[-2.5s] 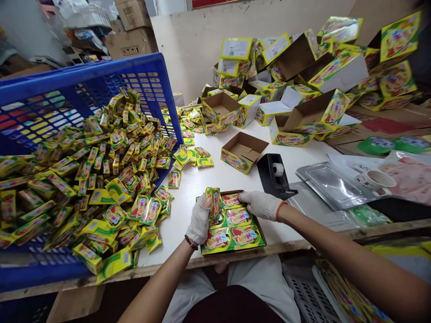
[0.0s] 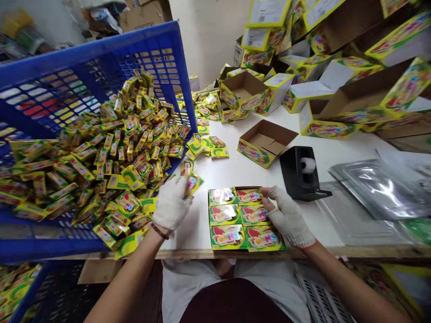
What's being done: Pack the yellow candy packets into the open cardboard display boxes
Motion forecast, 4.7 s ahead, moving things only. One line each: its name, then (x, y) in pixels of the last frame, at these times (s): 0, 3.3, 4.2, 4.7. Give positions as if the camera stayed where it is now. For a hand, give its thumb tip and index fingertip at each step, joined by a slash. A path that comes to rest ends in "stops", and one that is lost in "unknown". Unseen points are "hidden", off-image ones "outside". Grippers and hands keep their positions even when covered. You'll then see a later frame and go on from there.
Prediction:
clear plastic bag: (356, 221) hidden (256, 185) (277, 195)
left hand: (190, 194)/(189, 178) (251, 236)/(253, 214) (215, 183)/(203, 178) (267, 210)/(266, 190)

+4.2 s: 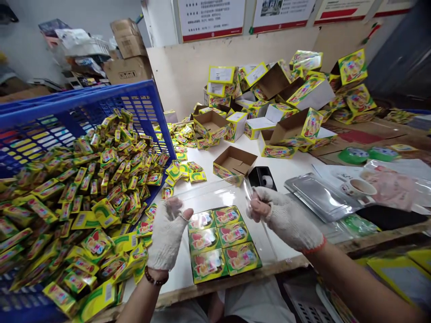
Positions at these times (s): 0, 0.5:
clear plastic bag: (214, 205) (228, 210)
left hand: (188, 207)/(178, 204) (227, 225)/(228, 208)
right hand: (249, 202)/(256, 215) (221, 220)/(221, 224)

